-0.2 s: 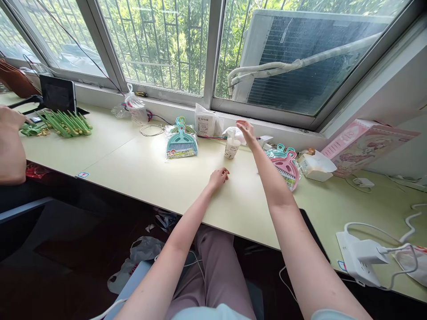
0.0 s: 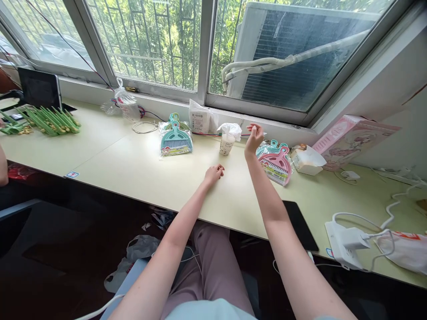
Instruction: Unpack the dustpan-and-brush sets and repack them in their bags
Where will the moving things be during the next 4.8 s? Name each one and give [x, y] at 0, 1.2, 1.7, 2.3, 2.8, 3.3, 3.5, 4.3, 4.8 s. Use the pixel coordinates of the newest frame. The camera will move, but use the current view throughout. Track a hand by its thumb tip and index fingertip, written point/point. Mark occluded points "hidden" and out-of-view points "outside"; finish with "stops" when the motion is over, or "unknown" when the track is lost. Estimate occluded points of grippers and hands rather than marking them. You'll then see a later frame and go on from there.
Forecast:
teal dustpan: [176, 138] [182, 157] [201, 172] [206, 161] [214, 162] [215, 163] [216, 166] [221, 166] [219, 162]
teal hand brush: [176, 140] [182, 158] [201, 172] [206, 162] [214, 164] [214, 165] [215, 168] [221, 166] [219, 164]
clear plastic bag: [176, 142] [185, 161] [205, 179] [214, 167] [223, 169] [225, 168] [222, 166] [170, 167] [170, 167]
colorful paper label: [176, 149] [185, 166] [201, 183] [206, 171] [215, 173] [218, 175] [218, 176] [225, 174] [229, 174]
left hand: [222, 169]/[225, 171] [174, 168]/[171, 164] [189, 174]/[185, 170] [195, 160]/[192, 156] [202, 168]/[202, 160] [201, 163]/[205, 162] [194, 157]/[200, 161] [154, 161]/[138, 163] [206, 157]/[207, 157]
right hand: [255, 126]/[248, 121] [221, 175]/[216, 176] [220, 175]/[216, 175] [213, 181]/[212, 183] [222, 170]/[224, 171] [222, 171]/[223, 172] [223, 171]/[224, 172] [230, 169]/[230, 170] [235, 168]/[233, 170]

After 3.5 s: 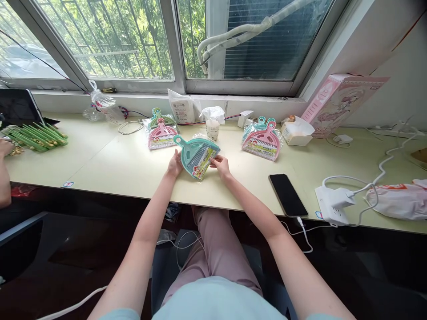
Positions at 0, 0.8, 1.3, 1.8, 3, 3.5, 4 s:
teal dustpan: [199, 154] [203, 152] [203, 149] [212, 153] [214, 155] [206, 159] [201, 161]
teal hand brush: [199, 156] [203, 153] [203, 151] [213, 153] [217, 155] [238, 158] [237, 165]
clear plastic bag: [195, 151] [129, 158] stops
colorful paper label: [204, 163] [210, 159] [216, 159] [214, 167] [221, 166] stops
left hand: [179, 149]/[187, 152] [140, 159]/[125, 164] [189, 147]/[192, 147] [205, 162]/[208, 152] [205, 163]/[207, 150] unknown
right hand: [208, 157]/[210, 158] [214, 154]/[215, 155] [221, 153]/[220, 154] [212, 155]/[217, 146] [213, 155]/[215, 154] [234, 146]/[238, 151] [244, 156]/[243, 154]

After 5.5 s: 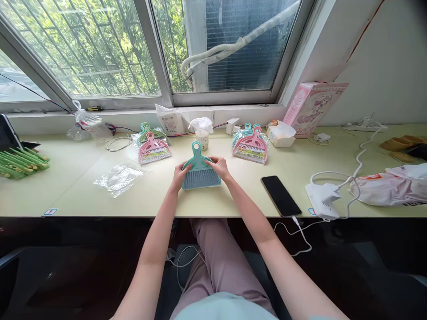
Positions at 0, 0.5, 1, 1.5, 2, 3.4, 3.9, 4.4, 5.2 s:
teal dustpan: [199, 172] [202, 171] [186, 160] [190, 161] [188, 162] [192, 159] [200, 161] stops
teal hand brush: [200, 171] [202, 171] [187, 161] [191, 162] [189, 163] [193, 160] [200, 162] stops
clear plastic bag: [118, 180] [118, 180] [118, 180] [118, 180] [118, 180] [118, 180] [118, 180] [134, 183] [167, 166]
colorful paper label: hidden hidden [216, 168] [219, 169] [224, 180] [197, 165] [202, 167] stops
left hand: [194, 164]/[195, 163] [195, 166]/[196, 164] [179, 159]/[179, 158] [184, 162]/[184, 161] [182, 161]/[182, 159] [192, 166]/[188, 160] [184, 161]/[178, 157] [158, 169]/[159, 171] [178, 171]/[175, 163]
right hand: [203, 161]/[203, 159] [206, 159]/[207, 159] [215, 170]/[215, 165] [215, 167]/[216, 162] [216, 170]/[216, 166] [209, 160]/[213, 159] [204, 164]/[207, 166] stops

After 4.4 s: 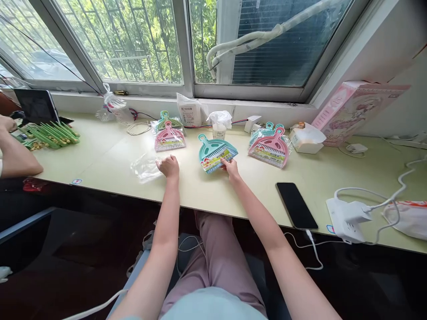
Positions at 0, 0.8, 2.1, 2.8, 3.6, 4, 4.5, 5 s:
teal dustpan: [216, 153] [216, 152] [209, 158] [207, 153] [213, 150] [216, 152] [214, 152] [216, 148]
teal hand brush: [216, 154] [216, 153] [209, 159] [208, 154] [214, 151] [217, 154] [214, 154] [217, 149]
clear plastic bag: [148, 166] [180, 155] [197, 146] [207, 142] [214, 147] [217, 151] [214, 153] [217, 149]
colorful paper label: [217, 161] [216, 160] [209, 166] [209, 161] [216, 160] [218, 162] [216, 159] [219, 155]
left hand: [172, 157]/[172, 159] [190, 162]/[189, 153] [198, 159]/[202, 155] [200, 154]/[202, 151] [209, 164]/[207, 154] [211, 167]/[210, 155] [211, 167]/[210, 159] [206, 156]/[208, 152]
right hand: [220, 158]/[222, 158] [220, 158]/[222, 159] [211, 163]/[214, 164] [212, 160]/[214, 161] [224, 155]/[221, 158] [229, 152]/[226, 159] [222, 156]/[224, 156] [224, 154]/[227, 154]

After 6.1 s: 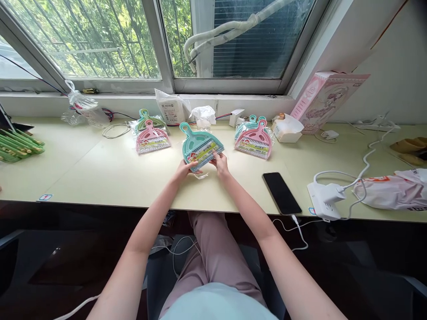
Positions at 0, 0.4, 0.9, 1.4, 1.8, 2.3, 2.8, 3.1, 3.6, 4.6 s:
teal dustpan: [202, 148] [179, 142] [192, 148] [197, 152] [199, 153] [200, 149] [202, 149] [199, 150] stops
teal hand brush: [202, 148] [180, 143] [193, 149] [197, 153] [199, 154] [200, 150] [201, 149] [199, 151] stops
clear plastic bag: [202, 152] [181, 145] [194, 151] [198, 154] [199, 156] [200, 152] [201, 151] [199, 153] stops
colorful paper label: [204, 154] [184, 147] [195, 155] [198, 158] [200, 160] [200, 157] [202, 156] [200, 157] stops
left hand: [199, 163]/[199, 157] [179, 156]/[178, 150] [188, 163]/[188, 159] [192, 166]/[192, 161] [190, 163]/[191, 158] [193, 164]/[182, 148] [194, 163]/[194, 153] [189, 158]/[188, 151] [189, 158]/[187, 158] [188, 158]/[186, 154]
right hand: [211, 149]/[212, 152] [216, 152]/[208, 144] [210, 149]/[209, 151] [212, 151]/[212, 150] [211, 155]/[211, 156] [213, 154]/[212, 154] [214, 153]/[213, 154] [211, 155]/[211, 154] stops

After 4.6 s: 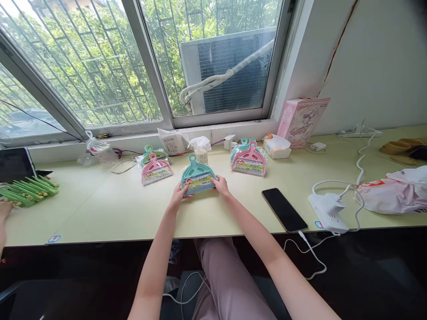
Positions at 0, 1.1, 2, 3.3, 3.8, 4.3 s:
teal dustpan: [197, 175] [195, 172] [252, 158] [248, 164] stops
teal hand brush: [197, 176] [195, 173] [252, 159] [248, 165] stops
clear plastic bag: [197, 178] [196, 175] [251, 161] [248, 167] stops
colorful paper label: [198, 183] [197, 180] [249, 165] [249, 173] stops
bagged pink dustpan set: [156, 171] [156, 171] [156, 171] [156, 171] [163, 176] [199, 174]
left hand: [190, 184]/[188, 180] [187, 181]/[186, 181] [176, 181]/[179, 182] [149, 182]/[139, 181] [153, 182]/[153, 183] [191, 186]/[189, 180]
right hand: [211, 178]/[210, 178] [207, 175]/[205, 177] [256, 169]/[257, 168] [224, 176]/[216, 167] [221, 176]/[214, 172] [203, 186]/[193, 182]

